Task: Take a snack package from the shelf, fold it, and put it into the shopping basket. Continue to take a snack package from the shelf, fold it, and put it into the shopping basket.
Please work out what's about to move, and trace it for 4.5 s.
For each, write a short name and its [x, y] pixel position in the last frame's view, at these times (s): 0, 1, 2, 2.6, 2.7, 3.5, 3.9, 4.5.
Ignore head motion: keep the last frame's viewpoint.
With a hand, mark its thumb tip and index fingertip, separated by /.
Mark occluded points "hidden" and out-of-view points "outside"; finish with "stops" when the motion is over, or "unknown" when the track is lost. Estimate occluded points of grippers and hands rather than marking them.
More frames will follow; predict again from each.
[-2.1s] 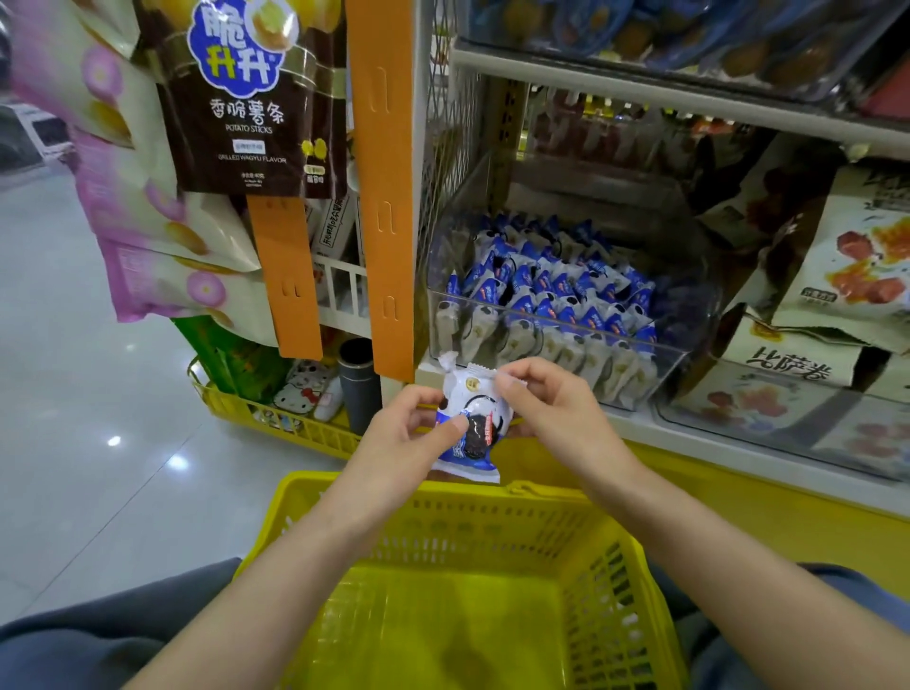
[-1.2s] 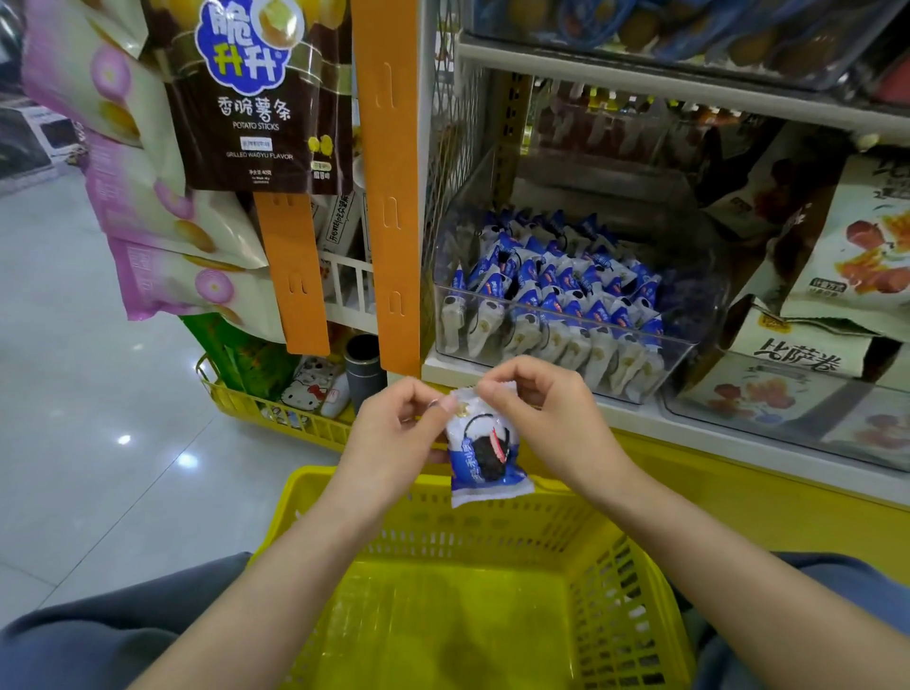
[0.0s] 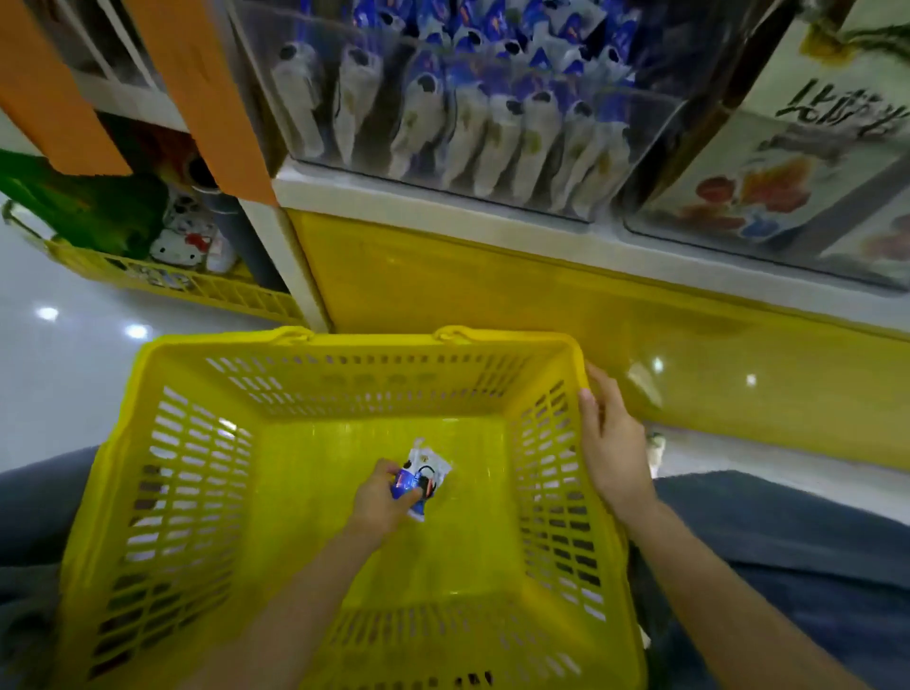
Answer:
blue and white cookie packet: [421, 478] [392, 515] stops
blue and white cookie packet: [418, 111] [418, 111] [414, 82] [319, 184] [323, 242] [345, 204] [334, 248] [345, 275]
left hand: [416, 490]/[400, 474] [394, 350]/[382, 319] [336, 60]/outside [295, 153]/[303, 189] [313, 215]/[324, 202] [327, 240]/[323, 224] [231, 187]/[252, 228] [296, 223]/[266, 207]
right hand: [582, 388]/[581, 361] [538, 351]/[546, 317] [397, 11]/[406, 21] [340, 70]/[326, 101] [328, 143]/[323, 172] [407, 146]/[402, 156] [355, 311]/[355, 228] [315, 184]/[327, 206]

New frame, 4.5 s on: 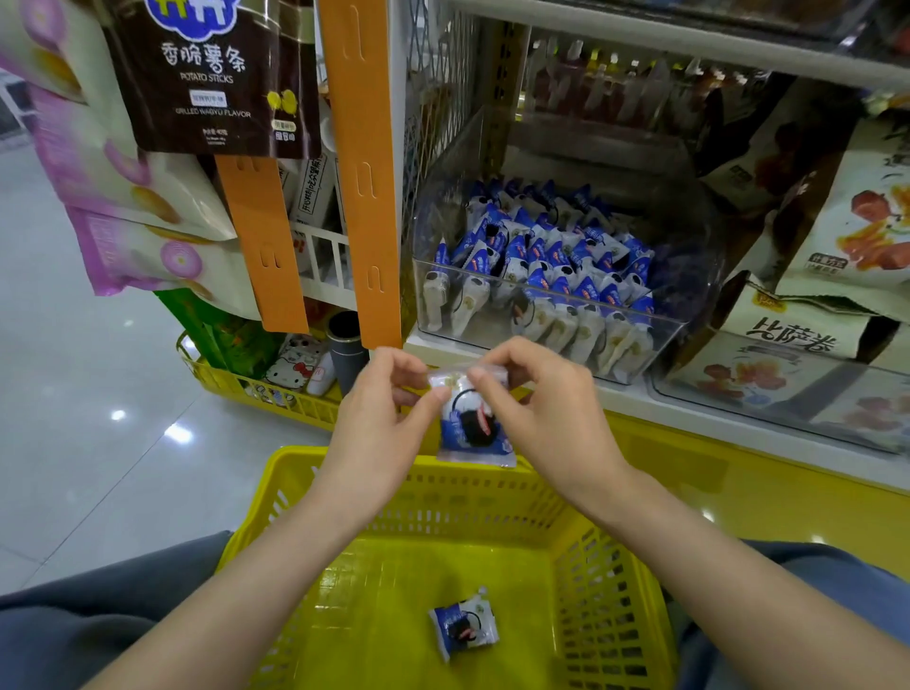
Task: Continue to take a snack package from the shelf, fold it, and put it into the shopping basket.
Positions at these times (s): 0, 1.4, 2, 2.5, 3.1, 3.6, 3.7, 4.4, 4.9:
blue and white cookie packet: [472, 417] [442, 402] [448, 392] [462, 397] [427, 394] [455, 384] [456, 395] [564, 252] [523, 270]
left hand: [444, 383]/[434, 375] [445, 382]/[454, 373] [459, 386]/[465, 375] [460, 372]/[466, 356] [403, 339]/[422, 362] [454, 385]/[447, 358] [460, 399]/[454, 363] [503, 280]/[503, 225] [478, 314]/[485, 255]
right hand: [468, 366]/[471, 378] [455, 381]/[444, 365] [473, 370]/[462, 359] [475, 368]/[448, 409] [458, 399]/[457, 383] [460, 404]/[479, 337] [460, 397]/[472, 322] [570, 230]/[586, 226] [500, 262]/[521, 260]

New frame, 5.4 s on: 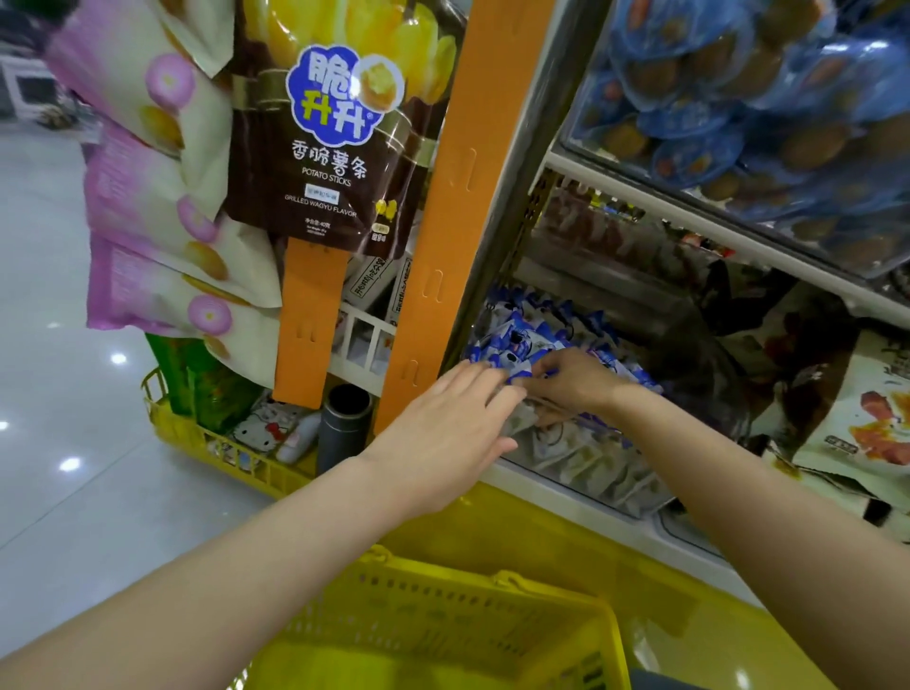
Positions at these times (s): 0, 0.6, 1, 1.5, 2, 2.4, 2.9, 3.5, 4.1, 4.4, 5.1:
blue and white cookie packet: [523, 398] [530, 407] [536, 415] [546, 427] stops
blue and white cookie packet: hidden [556, 426] [547, 407] [487, 578] [503, 536] [475, 527] [478, 613] [471, 510] [492, 527] [495, 537] [481, 547]
left hand: [523, 431]/[532, 375] [530, 420]/[539, 374] [513, 410]/[503, 381] [489, 526]/[494, 528] [509, 542]/[490, 523] [447, 486]/[460, 502] [478, 529]/[482, 556] [461, 489]/[488, 504] [510, 548]/[499, 500] [483, 544]/[508, 525] [462, 531]/[484, 505]
right hand: [508, 377]/[531, 391] [556, 378]/[551, 388] [586, 368]/[592, 336] [493, 527]/[489, 539] [529, 489]/[529, 508] [480, 581]/[487, 536] [475, 544]/[473, 540] [495, 558]/[493, 553] [504, 515]/[491, 518] [492, 524]/[502, 522] [478, 540]/[487, 479]

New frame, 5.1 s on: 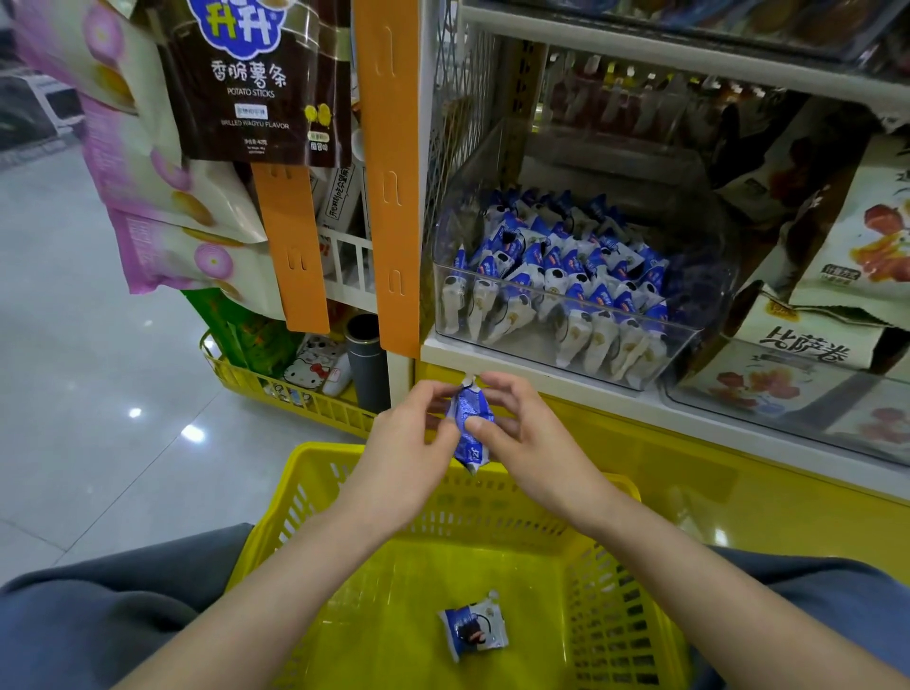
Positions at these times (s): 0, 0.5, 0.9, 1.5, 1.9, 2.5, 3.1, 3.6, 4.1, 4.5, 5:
blue and white cookie packet: [471, 424] [473, 408] [458, 399] [628, 209] [575, 294] [567, 319] hidden hidden [544, 316] stops
blue and white cookie packet: [573, 329] [573, 329] [573, 329] hidden hidden hidden [591, 316] [557, 254] [483, 412] [486, 439] [479, 446]
left hand: [449, 411]/[467, 387] [451, 388]/[472, 379] [433, 361]/[459, 362] [521, 275]/[524, 240] [516, 295]/[517, 272] [515, 289]/[517, 273] [516, 282]/[530, 267] [487, 292]/[483, 260] [467, 405]/[462, 392] [468, 383]/[474, 413] [465, 382]/[471, 412]
right hand: [463, 416]/[472, 367] [439, 440]/[470, 354] [464, 418]/[468, 393] [627, 183]/[637, 181] [541, 277]/[571, 278] [516, 291]/[547, 300] [556, 290]/[562, 292] [567, 203]/[562, 195] [483, 379]/[479, 367] [474, 421]/[476, 394] [469, 404]/[479, 404]

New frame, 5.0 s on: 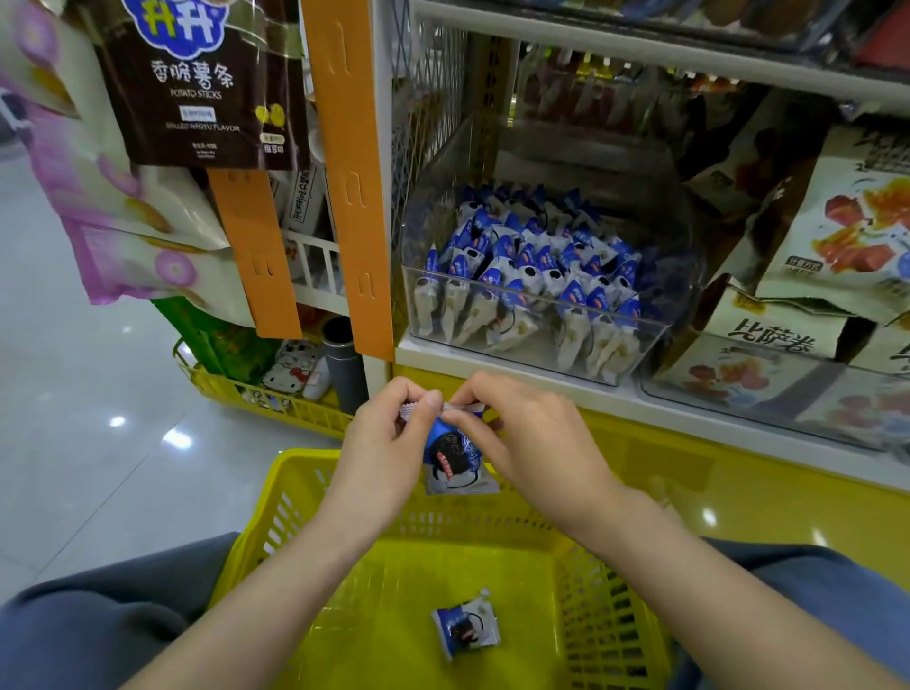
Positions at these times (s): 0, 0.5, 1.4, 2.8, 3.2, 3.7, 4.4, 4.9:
blue and white cookie packet: [454, 450] [459, 401] [447, 452] [460, 383] [462, 386] [446, 411] [438, 414] [463, 414]
left hand: [436, 385]/[442, 416] [463, 421]/[443, 396] [434, 388]/[442, 407] [439, 382]/[458, 392] [471, 404]/[449, 384] [431, 394]/[440, 383] [415, 386]/[437, 386] [433, 381]/[455, 384]
right hand: [439, 409]/[450, 408] [491, 370]/[492, 375] [449, 398]/[450, 406] [466, 390]/[448, 382] [461, 395]/[465, 374] [435, 422]/[449, 396] [426, 422]/[436, 375] [426, 451]/[450, 364]

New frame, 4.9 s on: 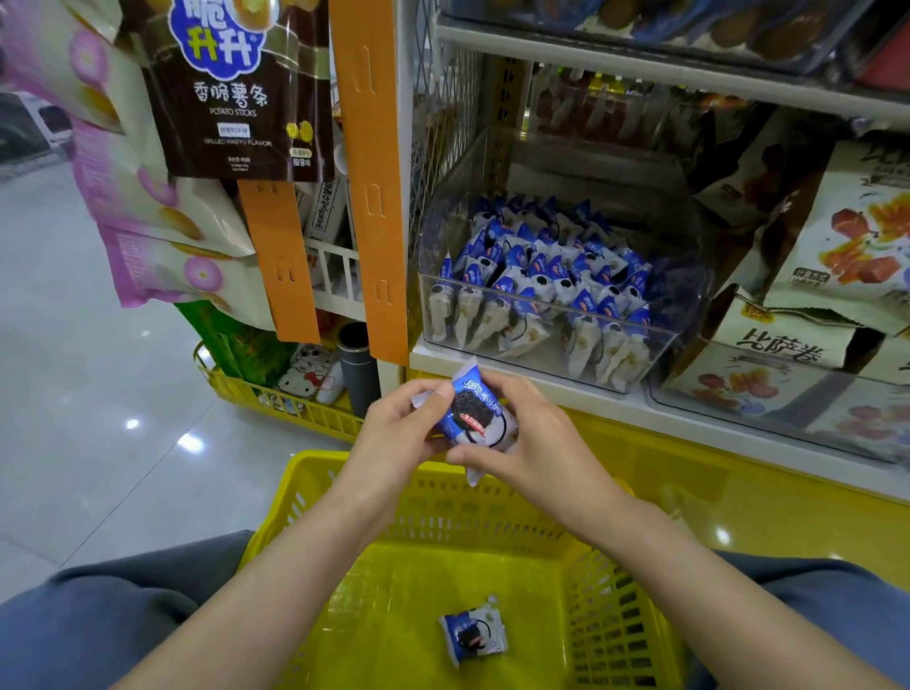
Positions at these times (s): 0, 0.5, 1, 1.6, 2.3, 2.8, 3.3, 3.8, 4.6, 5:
blue and white cookie packet: [475, 417] [475, 435] [589, 263] [550, 299] hidden hidden hidden hidden hidden hidden
blue and white cookie packet: [583, 334] [583, 334] [583, 334] [583, 334] [583, 334] [587, 315] [496, 365] [486, 460] [486, 412] [490, 478]
left hand: [446, 385]/[468, 388] [465, 364]/[472, 390] [546, 275]/[547, 269] [524, 302]/[507, 305] [499, 313]/[509, 278] [490, 297]/[502, 265] [488, 347]/[489, 349] [474, 402]/[478, 425] [436, 397]/[446, 412] [478, 423]/[479, 442]
right hand: [439, 452]/[463, 369] [477, 416]/[473, 405] [592, 239]/[610, 247] [545, 293]/[570, 293] [546, 268]/[551, 266] [571, 281]/[571, 278] [515, 330]/[511, 337] [484, 417]/[485, 426] [514, 432]/[531, 395] [477, 423]/[474, 426]

